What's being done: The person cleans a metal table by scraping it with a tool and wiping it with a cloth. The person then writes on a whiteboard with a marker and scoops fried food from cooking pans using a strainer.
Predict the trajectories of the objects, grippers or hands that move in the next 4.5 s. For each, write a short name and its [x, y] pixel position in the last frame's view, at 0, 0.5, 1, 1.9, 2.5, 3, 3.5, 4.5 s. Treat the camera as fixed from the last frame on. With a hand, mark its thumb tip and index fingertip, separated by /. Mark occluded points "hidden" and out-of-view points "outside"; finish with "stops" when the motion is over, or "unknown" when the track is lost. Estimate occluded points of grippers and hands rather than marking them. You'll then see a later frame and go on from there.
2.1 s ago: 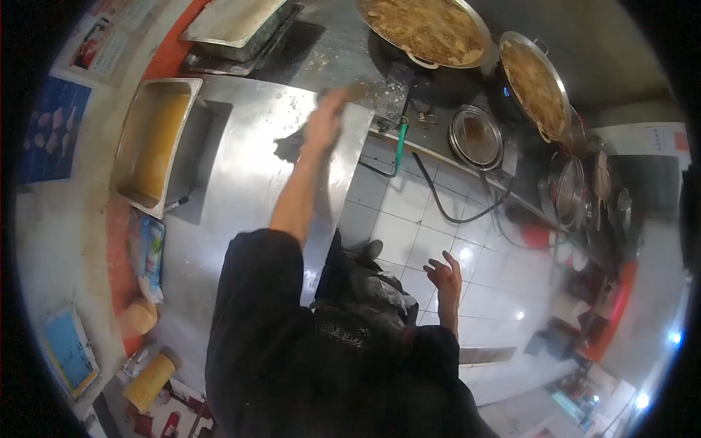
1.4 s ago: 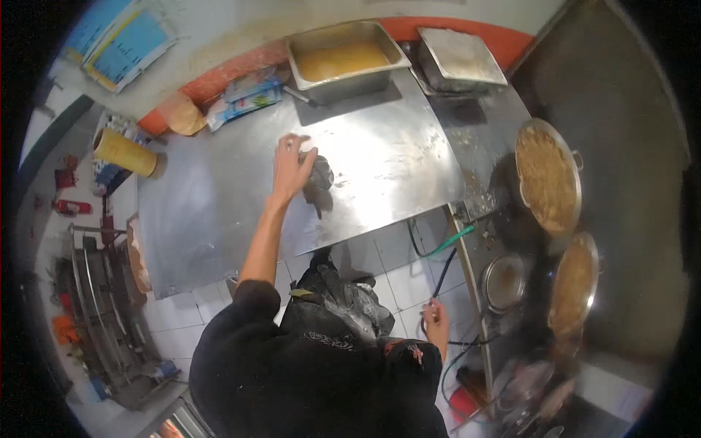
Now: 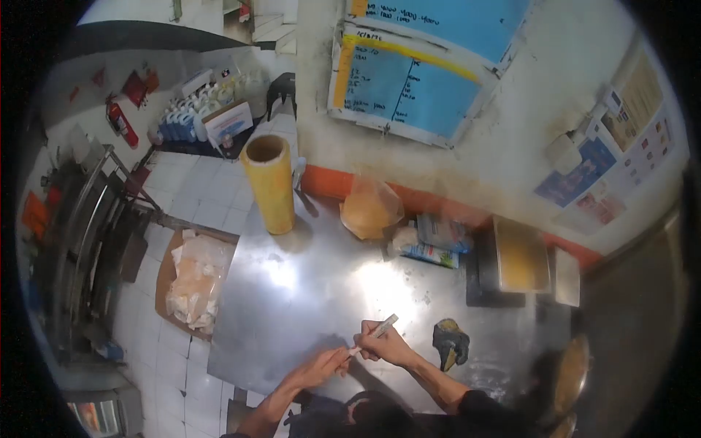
white marker pen: [376, 333] [378, 279] [432, 191] [419, 97] [440, 120] [411, 277] [425, 298] [406, 350]
black marker cap: hidden hidden hidden hidden hidden [310, 300] [371, 313] [380, 361]
left hand: [347, 353]/[345, 367] [360, 305]/[354, 315] [282, 314]/[278, 316] [279, 329]/[273, 333] [280, 330]/[274, 335] [318, 312]/[317, 300] [384, 350]/[393, 336] [364, 381]/[362, 370]
right hand: [355, 337]/[367, 344] [353, 270]/[358, 286] [386, 157]/[394, 152] [387, 68]/[400, 69] [400, 84]/[413, 87] [408, 270]/[407, 276] [442, 314]/[437, 335] [410, 351]/[407, 363]

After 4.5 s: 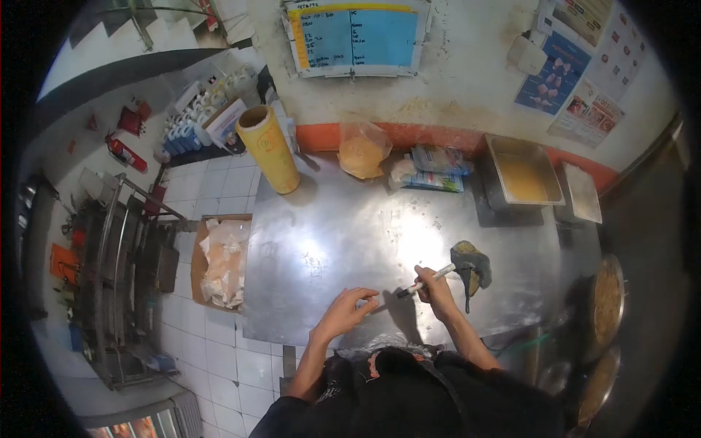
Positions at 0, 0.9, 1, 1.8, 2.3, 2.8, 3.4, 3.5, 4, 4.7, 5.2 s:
white marker pen: [427, 280] [407, 288] [407, 287] [388, 252] [336, 56] [336, 54] [341, 52] [345, 54] [354, 80] [462, 261] [462, 259]
black marker cap: [402, 293] [386, 304] [386, 303] [358, 291] hidden hidden hidden hidden hidden [252, 285] [252, 284]
left hand: [378, 303]/[376, 294] [383, 303]/[386, 296] [383, 303]/[386, 296] [351, 293]/[357, 300] [251, 286]/[251, 286] stops
right hand: [419, 267]/[420, 281] [398, 278]/[401, 291] [397, 277]/[400, 291] [379, 250]/[391, 256] [310, 47]/[318, 41] [306, 41]/[318, 39] [312, 42]/[321, 37] [315, 42]/[324, 38] [327, 64]/[336, 60] [468, 248]/[474, 247] [467, 247]/[475, 246]

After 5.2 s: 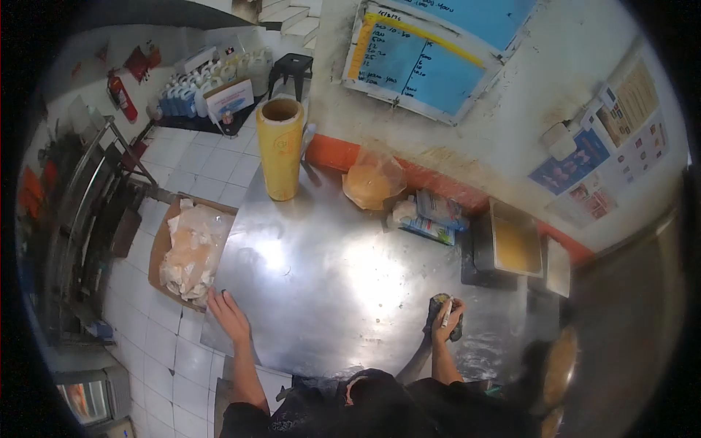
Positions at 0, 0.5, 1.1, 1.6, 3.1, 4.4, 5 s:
dark wiping cloth: [442, 318] [442, 318] [442, 318] [442, 318] [303, 346] [496, 354] [495, 347]
white marker pen: [447, 313] [447, 313] [415, 303] [407, 317] [339, 221] stops
black marker cap: [223, 291] [224, 291] [342, 293] [356, 322] [326, 234] stops
long-handled mesh strainer: hidden hidden hidden hidden [495, 427] [495, 427] [516, 425]
left hand: [226, 295]/[223, 293] [227, 294]/[219, 290] [348, 310]/[348, 300] [362, 344]/[362, 336] [298, 341]/[286, 323] [511, 364]/[511, 359] [539, 357]/[542, 349]
right hand: [449, 301]/[456, 301] [449, 300]/[457, 301] [412, 290]/[410, 308] [400, 311]/[402, 329] [316, 343]/[308, 329] outside outside

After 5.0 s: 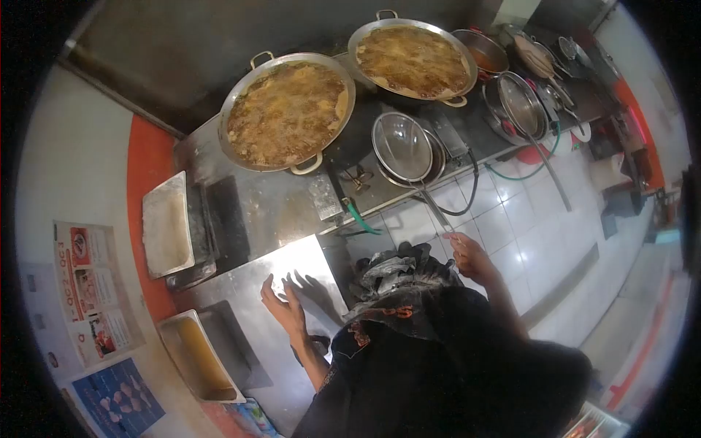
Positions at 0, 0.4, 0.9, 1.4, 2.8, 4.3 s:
long-handled mesh strainer: [402, 147] [332, 59] [306, 88] [301, 125] [314, 83] [311, 78]
left hand: [286, 284]/[273, 278] [297, 276]/[281, 274] [311, 314]/[296, 318] [314, 327]/[300, 331] [304, 322]/[290, 323] [302, 314]/[288, 315]
right hand: [452, 243]/[445, 236] [403, 118]/[399, 109] [371, 95]/[361, 91] [340, 130]/[343, 127] [367, 123]/[359, 112] [411, 110]/[392, 92]

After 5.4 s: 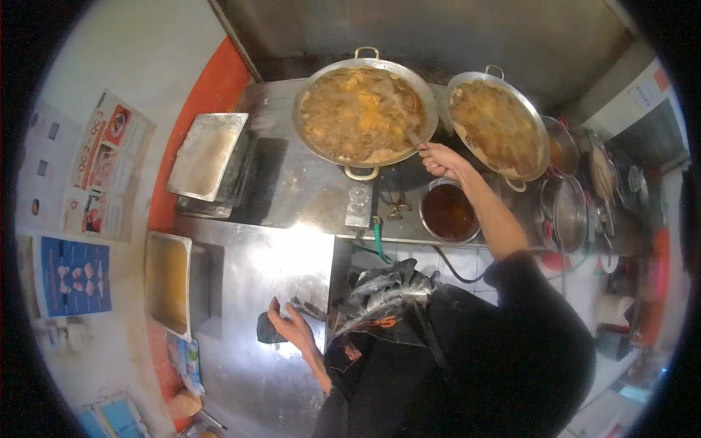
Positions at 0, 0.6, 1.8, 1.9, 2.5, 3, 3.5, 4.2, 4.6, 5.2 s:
long-handled mesh strainer: [386, 109] [396, 105] [408, 76] [409, 67] [409, 76] [391, 59] [389, 64] [388, 61] [451, 62] [558, 129]
left hand: [287, 306]/[275, 300] [290, 300]/[277, 294] [293, 292]/[280, 285] [293, 292]/[280, 284] [295, 283]/[283, 275] [291, 289]/[279, 282] [288, 300]/[276, 294] [287, 302]/[274, 295] [295, 286]/[282, 277] [323, 260]/[311, 250]
right hand: [421, 153]/[416, 145] [432, 150]/[423, 144] [462, 153]/[458, 129] [461, 151]/[458, 126] [453, 161]/[451, 139] [444, 126]/[435, 104] [445, 129]/[433, 105] [434, 119]/[429, 102] [461, 140]/[458, 127] [560, 177]/[565, 174]

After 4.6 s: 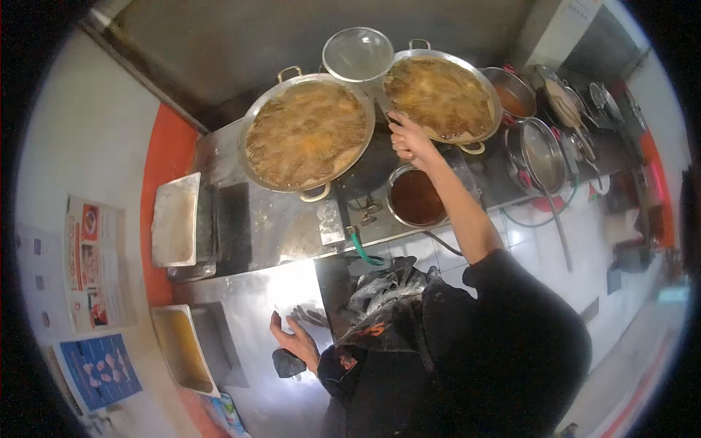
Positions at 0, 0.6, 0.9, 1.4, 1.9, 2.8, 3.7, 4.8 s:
long-handled mesh strainer: [357, 55] [496, 75] [464, 113] [434, 101] [438, 90] [476, 102] [467, 99] [477, 48]
left hand: [287, 319]/[274, 315] [304, 288]/[291, 281] [311, 282]/[298, 278] [316, 279]/[303, 275] [315, 291]/[301, 286] [318, 280]/[307, 274] [310, 287]/[299, 281] [335, 279]/[322, 275]
right hand: [393, 127]/[389, 115] [515, 123]/[520, 117] [500, 135]/[502, 141] [465, 130]/[459, 134] [461, 126]/[464, 130] [493, 144]/[495, 149] [510, 149]/[509, 154] [520, 93]/[514, 72]

